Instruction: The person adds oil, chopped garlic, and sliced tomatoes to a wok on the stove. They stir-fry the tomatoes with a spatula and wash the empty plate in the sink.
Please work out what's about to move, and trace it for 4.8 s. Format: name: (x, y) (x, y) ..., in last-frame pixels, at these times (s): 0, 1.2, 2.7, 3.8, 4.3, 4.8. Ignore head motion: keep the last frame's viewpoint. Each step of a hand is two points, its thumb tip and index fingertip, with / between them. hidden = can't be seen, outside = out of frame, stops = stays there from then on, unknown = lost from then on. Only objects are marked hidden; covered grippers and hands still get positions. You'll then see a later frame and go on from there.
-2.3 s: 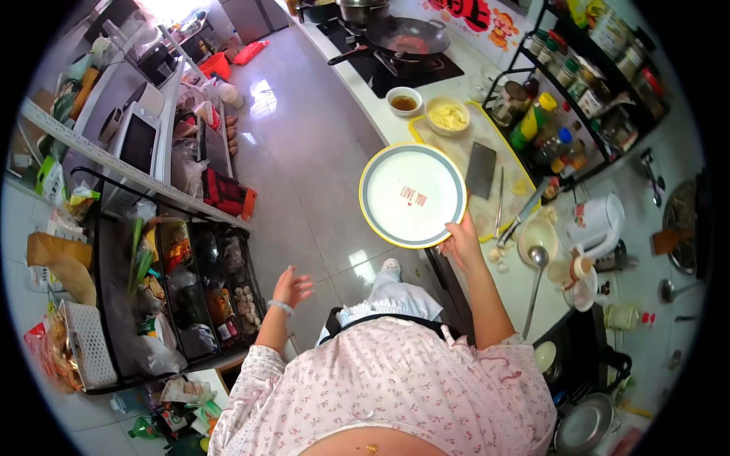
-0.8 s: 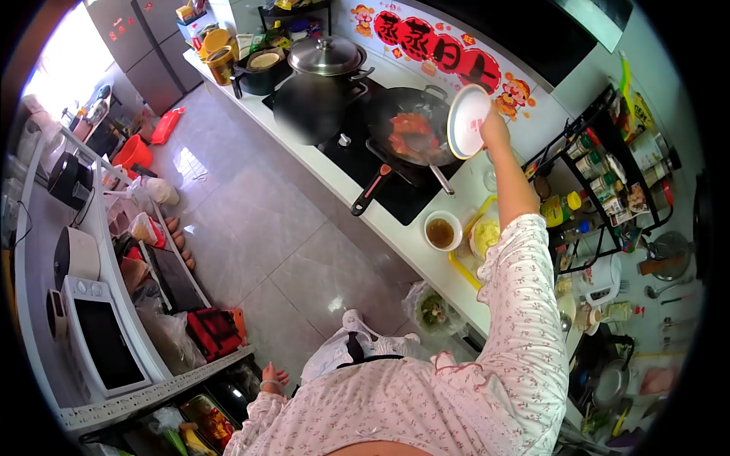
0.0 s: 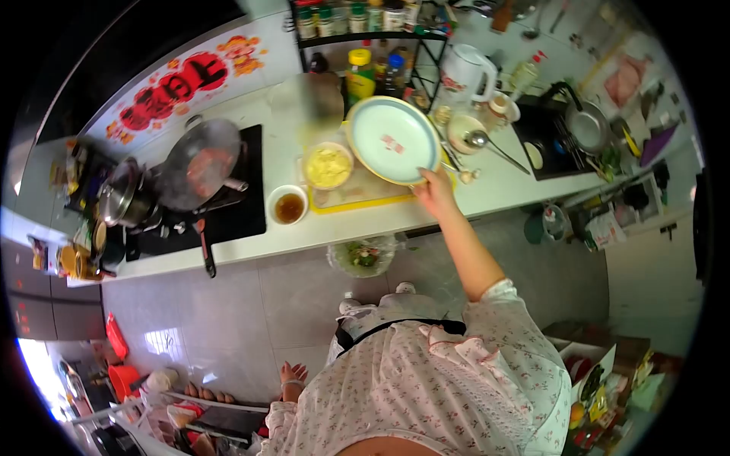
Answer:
yellow-rimmed LOVE YOU plate: (394, 140) (505, 171) stops
metal spatula: (232, 184) (232, 184) (221, 158) (213, 162) stops
left hand: (273, 343)/(277, 345) (273, 335)/(274, 337) (247, 356)/(252, 356) stops
right hand: (411, 151)/(415, 140) (356, 186)/(355, 171) (217, 151)/(222, 143) (207, 155)/(212, 149) stops

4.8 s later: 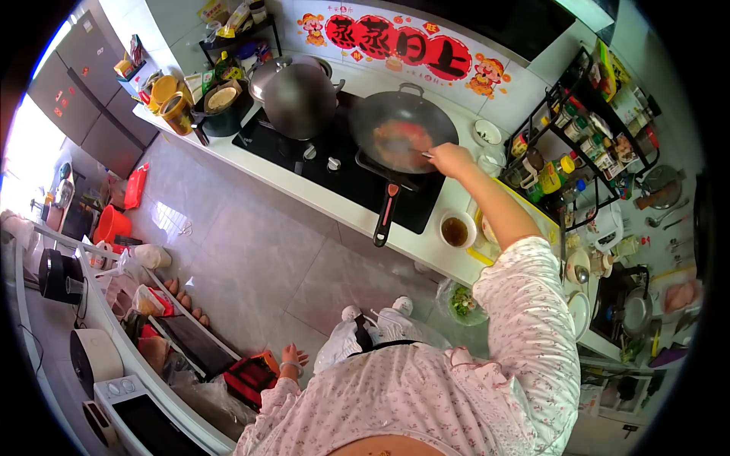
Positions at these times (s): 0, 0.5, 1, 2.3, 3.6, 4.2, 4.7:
right hand: (424, 143)/(428, 142) (432, 135)/(437, 133) (431, 145)/(438, 140) (441, 142)/(439, 138) (425, 152)/(424, 148) (434, 145)/(436, 144) (442, 146)/(443, 143)

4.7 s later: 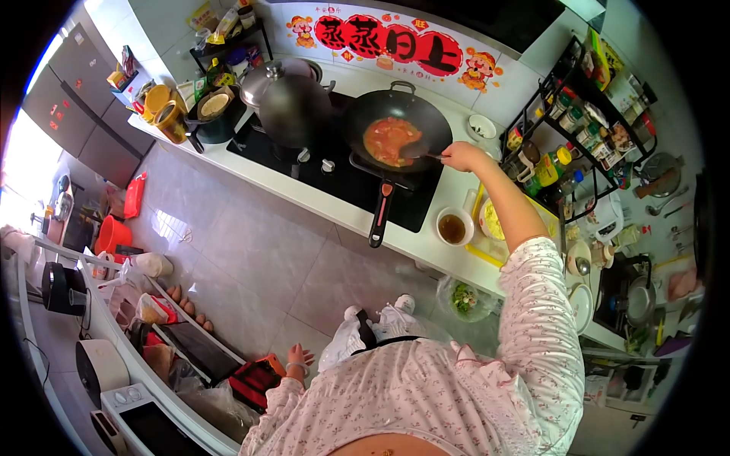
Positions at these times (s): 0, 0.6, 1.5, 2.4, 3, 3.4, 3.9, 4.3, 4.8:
metal spatula: (428, 154) (423, 151) (423, 143) (413, 114) (405, 113) (412, 122) (417, 125) (411, 123) (405, 111)
right hand: (435, 143)/(437, 140) (430, 140)/(430, 134) (426, 132)/(427, 130) (424, 110)/(423, 110) (411, 101)/(410, 102) (427, 108)/(426, 104) (430, 118)/(430, 114) (425, 116)/(423, 112) (413, 100)/(412, 101)

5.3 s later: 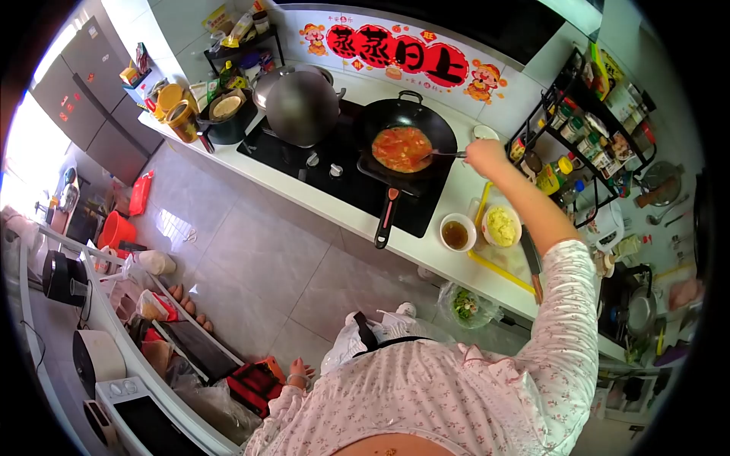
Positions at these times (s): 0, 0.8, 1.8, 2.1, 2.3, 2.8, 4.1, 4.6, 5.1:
metal spatula: (443, 154) (416, 150) (425, 148) (437, 132) (420, 141) (437, 147) (459, 145) (455, 140) (427, 139)
right hand: (457, 142)/(466, 139) (433, 144)/(437, 145) (443, 141)/(445, 142) (442, 128)/(450, 128) (428, 137)/(434, 135) (451, 139)/(457, 138) (462, 126)/(472, 133) (469, 122)/(474, 127) (444, 127)/(449, 136)

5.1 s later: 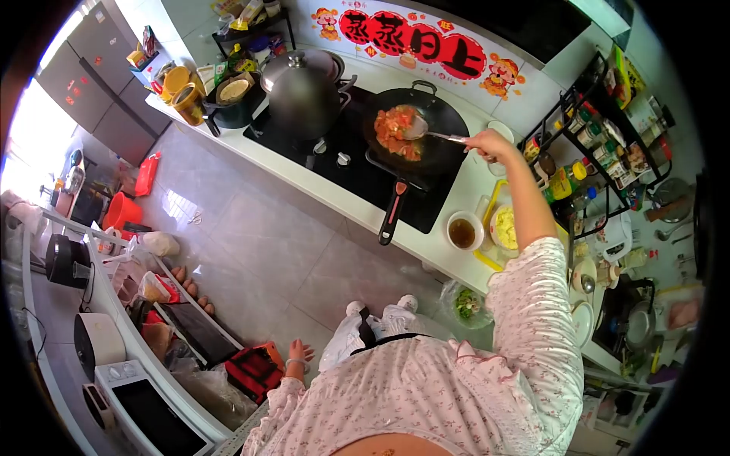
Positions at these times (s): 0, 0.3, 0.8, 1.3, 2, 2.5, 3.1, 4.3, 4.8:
metal spatula: (438, 135) (470, 151) (470, 140) (430, 117) (436, 155) (433, 148) (429, 163) hidden hidden
left hand: (288, 321)/(288, 322) (291, 323)/(291, 324) (287, 323)/(287, 325) (287, 330)/(286, 331) (285, 310)/(284, 310) (279, 316)/(278, 317) (287, 299)/(287, 299) (553, 317)/(545, 321) (557, 321)/(553, 320)
right hand: (457, 123)/(461, 132) (484, 127)/(491, 135) (483, 118)/(490, 126) (438, 111)/(442, 114) (452, 157)/(456, 155) (447, 147)/(451, 145) (450, 168)/(452, 162) (509, 411)/(511, 406) (575, 377)/(574, 373)

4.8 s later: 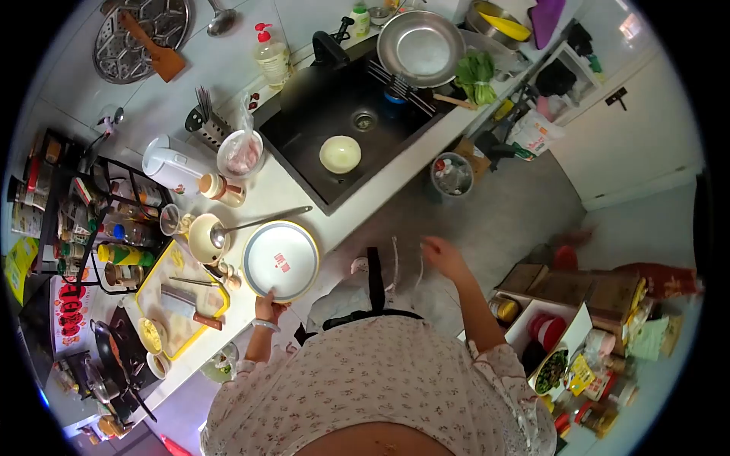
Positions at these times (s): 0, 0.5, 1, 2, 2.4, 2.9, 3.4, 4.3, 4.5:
yellow-rimmed LOVE YOU plate: (281, 261) (342, 144) (364, 85) (374, 79) (366, 93) (306, 223) (200, 330) (108, 330) (106, 326)
black faucet handle: (344, 26) (344, 26) (348, 17) (353, 10) outside outside outside hidden hidden
left hand: (262, 271)/(266, 268) (321, 184)/(323, 182) (354, 126)/(349, 127) (364, 122)/(360, 124) (359, 142)/(356, 143) (314, 260)/(313, 254) (291, 410)/(288, 399) (286, 410)/(292, 407) (258, 416)/(263, 414)
right hand: (414, 231)/(414, 222) (361, 48)/(363, 59) (330, 22)/(331, 35) (336, 24)/(338, 36) (380, 85)/(363, 91) (330, 191)/(309, 187) (216, 293)/(203, 287) (116, 308)/(111, 303) (111, 306)/(108, 301)

